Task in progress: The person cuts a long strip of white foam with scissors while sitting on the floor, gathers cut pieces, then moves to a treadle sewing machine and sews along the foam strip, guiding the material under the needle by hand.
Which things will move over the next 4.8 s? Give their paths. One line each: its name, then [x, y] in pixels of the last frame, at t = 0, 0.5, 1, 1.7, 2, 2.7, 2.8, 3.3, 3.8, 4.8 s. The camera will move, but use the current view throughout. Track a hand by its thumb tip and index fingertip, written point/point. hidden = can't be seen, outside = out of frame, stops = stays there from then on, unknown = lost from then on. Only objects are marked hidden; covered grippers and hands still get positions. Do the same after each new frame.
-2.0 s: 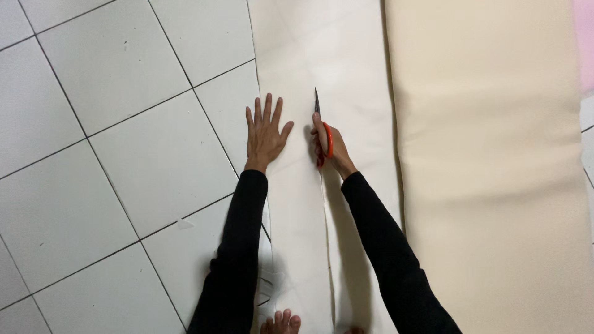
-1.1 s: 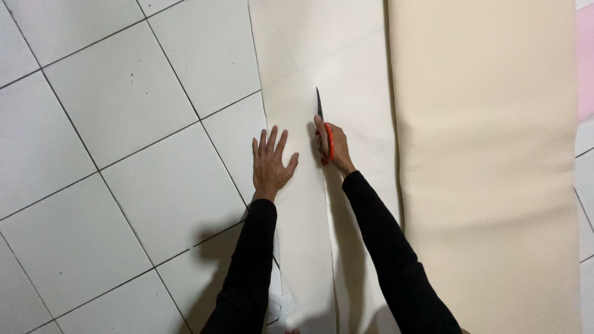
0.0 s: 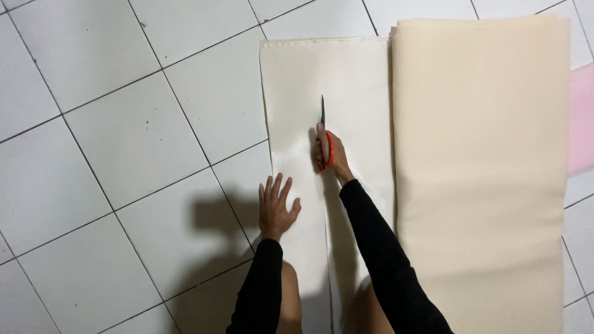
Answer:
red-handled scissors: [326, 135] [325, 121] [325, 99] [323, 74] [334, 117] [356, 282] [351, 308] [365, 307] [471, 321] outside
long white foam strip: [299, 181] [299, 181] [299, 181] [299, 181] [297, 176] [296, 208] [284, 209] [253, 228] [255, 251] [255, 251]
large folded cream foam sheet: [479, 181] [479, 181] [479, 181] [479, 181] [479, 181] [479, 181] [479, 181] outside outside [540, 321]
left hand: [300, 196]/[292, 173] [301, 198]/[292, 174] [301, 200]/[292, 176] [302, 200]/[293, 176] [300, 197]/[291, 179] [294, 180]/[289, 162] [270, 180]/[265, 160] [304, 222]/[301, 215] [398, 286]/[422, 276] [446, 200]/[399, 177]
right hand: [319, 123]/[316, 145] [317, 105]/[318, 128] [315, 82]/[316, 107] [309, 49]/[316, 79] [324, 106]/[324, 124] [345, 299]/[361, 289] [340, 325]/[359, 312] [363, 326]/[371, 318] [468, 330]/[476, 330] outside

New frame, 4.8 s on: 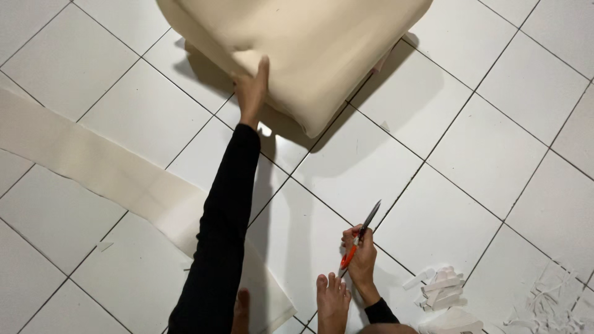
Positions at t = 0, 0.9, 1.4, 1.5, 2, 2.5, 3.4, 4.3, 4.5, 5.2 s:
red-handled scissors: [358, 238] [295, 221] [261, 232] [264, 227] [263, 240] stops
long white foam strip: [139, 186] [174, 207] [180, 206] stops
large folded cream foam sheet: [297, 42] [309, 78] stops
flat white U-shaped cutout: [201, 269] [201, 269] [201, 276] [205, 277] [193, 279] [412, 333] outside outside [465, 316] [462, 315]
flat white U-shaped cutout: [206, 292] [206, 292] [206, 292] [212, 301] [203, 328] [329, 308] outside [441, 318] hidden hidden
left hand: [270, 50]/[245, 66] [179, 185]/[162, 181] [209, 272]/[193, 263] [208, 273]/[195, 266] [205, 276]/[202, 273] [360, 278]/[368, 266] [411, 316]/[411, 314] [452, 309]/[429, 300] [450, 305]/[433, 276] [447, 300]/[441, 292]
right hand: [347, 230]/[351, 232] [286, 236]/[297, 222] [260, 245]/[255, 231] [261, 242]/[258, 228] [238, 280]/[244, 242] [421, 330]/[419, 318] outside/[430, 325] outside/[504, 323] [475, 318]/[473, 297] [452, 319]/[466, 294]

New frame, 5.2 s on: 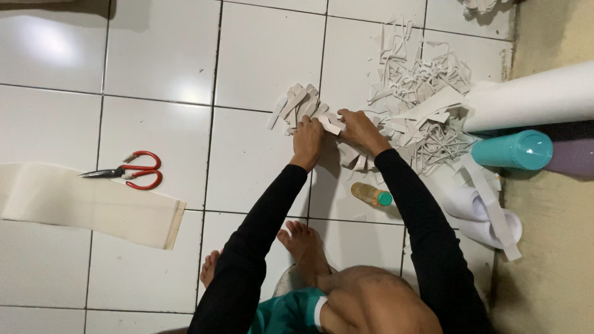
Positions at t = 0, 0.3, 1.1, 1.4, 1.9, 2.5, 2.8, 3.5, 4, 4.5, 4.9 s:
red-handled scissors: [126, 172] [126, 172] [126, 172] [126, 172] [126, 172] [127, 173] [169, 167] [160, 184] [153, 205] [164, 178] [76, 142]
long white foam strip: [60, 197] [60, 197] [60, 197] [60, 197] [60, 197] outside [30, 208] [70, 218] [64, 222] [92, 223] [61, 219]
stack of white U-shaped cutouts: [329, 129] [328, 124] [318, 125] [253, 172] [77, 253] [147, 222] [171, 226] [113, 244] [125, 242] outside outside
worn grey seat cushion: [290, 280] [290, 280] [290, 280] [290, 280] hidden hidden hidden hidden hidden hidden outside
left hand: [323, 122]/[316, 119] [336, 126]/[315, 123] [324, 145]/[305, 125] [274, 180]/[285, 163] [116, 224]/[137, 197] [166, 218]/[151, 214] [188, 221]/[182, 217] [117, 227]/[128, 203] [143, 235]/[148, 228] [254, 320]/[252, 319] outside
right hand: [328, 132]/[331, 105] [322, 130]/[330, 118] [314, 141]/[310, 116] [274, 168]/[238, 125] [60, 245]/[2, 198] [102, 191]/[94, 176] [165, 189]/[140, 161] [115, 227]/[109, 184] [125, 255]/[98, 209] [134, 207]/[142, 192] [26, 188]/[39, 172]

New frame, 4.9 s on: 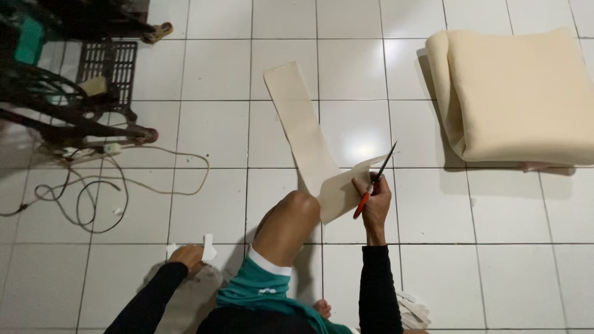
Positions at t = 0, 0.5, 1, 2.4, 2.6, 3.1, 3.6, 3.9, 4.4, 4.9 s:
red-handled scissors: [374, 181] [341, 147] [253, 195] outside outside outside outside outside outside outside
long white foam strip: [314, 158] [311, 140] [225, 116] outside outside outside outside outside outside outside
stack of white U-shaped cutouts: [195, 250] [102, 205] outside hidden hidden outside outside outside outside hidden
worn grey seat cushion: [190, 297] [181, 170] [227, 236] outside outside outside outside outside outside outside
left hand: [202, 259]/[197, 259] [114, 220]/[115, 216] outside unknown
right hand: [355, 179]/[361, 177] [314, 142]/[340, 149] [184, 251]/[183, 210] outside outside outside outside outside outside outside

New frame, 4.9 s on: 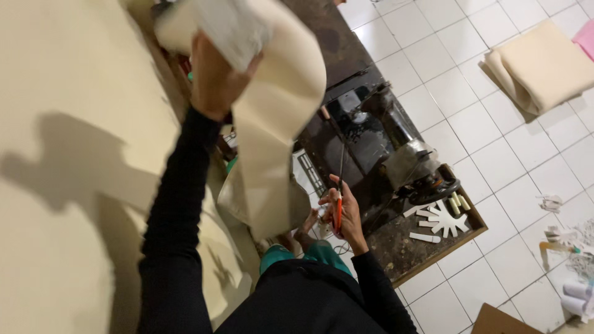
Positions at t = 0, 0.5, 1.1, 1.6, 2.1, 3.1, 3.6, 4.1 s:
red-handled scissors: [339, 195] [337, 143] [339, 136] [339, 137] [333, 147] [345, 145] [349, 159] [353, 158]
long white foam strip: [274, 107] [322, 30] [306, 91] [322, 88] [307, 67] [317, 98] [318, 98] [318, 93]
stack of white U-shaped cutouts: [232, 28] outside [298, 57] [300, 76] [283, 60] [301, 76] stops
left hand: [256, 40]/[256, 40] outside [303, 80]/[300, 66] [305, 83]/[305, 79] [289, 64]/[291, 55] [297, 87]/[300, 79] stops
right hand: [334, 190]/[331, 176] [327, 135]/[336, 124] [324, 135]/[339, 120] [323, 138]/[336, 125] [323, 155]/[333, 146] [339, 157]/[351, 154] [349, 169]/[357, 171] [354, 168]/[360, 170]

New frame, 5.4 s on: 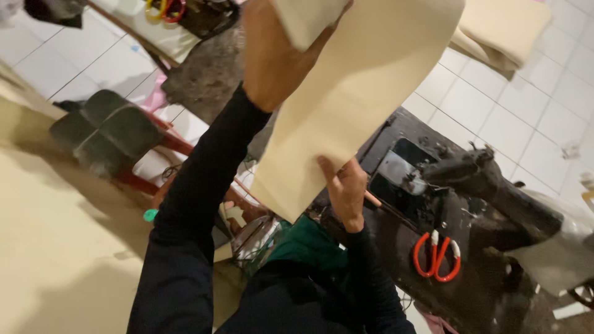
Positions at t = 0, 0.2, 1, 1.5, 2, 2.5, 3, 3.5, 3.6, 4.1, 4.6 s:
long white foam strip: [348, 93] [335, 103] [320, 138] [322, 128] [279, 98] [294, 101] [316, 135] [318, 135] [318, 135] [324, 130] [324, 135]
stack of white U-shaped cutouts: [308, 19] [277, 37] [206, 180] [273, 170] [225, 124] [257, 137] [245, 97] [240, 91] [238, 79] [228, 73] [228, 73]
left hand: [338, 27]/[314, 1] [296, 51]/[288, 29] [235, 183]/[225, 177] [280, 182]/[279, 169] [229, 139]/[228, 134] [260, 152]/[261, 146] [258, 110]/[249, 105] [257, 106]/[250, 94] [256, 93]/[246, 82] [293, 142]/[280, 114] [304, 151]/[292, 133]
right hand: [321, 160]/[329, 147] [321, 159]/[329, 145] [319, 177]/[340, 157] [309, 183]/[324, 165] [272, 167]/[283, 137] [301, 150]/[313, 133] [303, 160]/[314, 144] [286, 182]/[299, 155] [287, 181]/[299, 152] [329, 183]/[335, 182] [357, 215]/[359, 206]

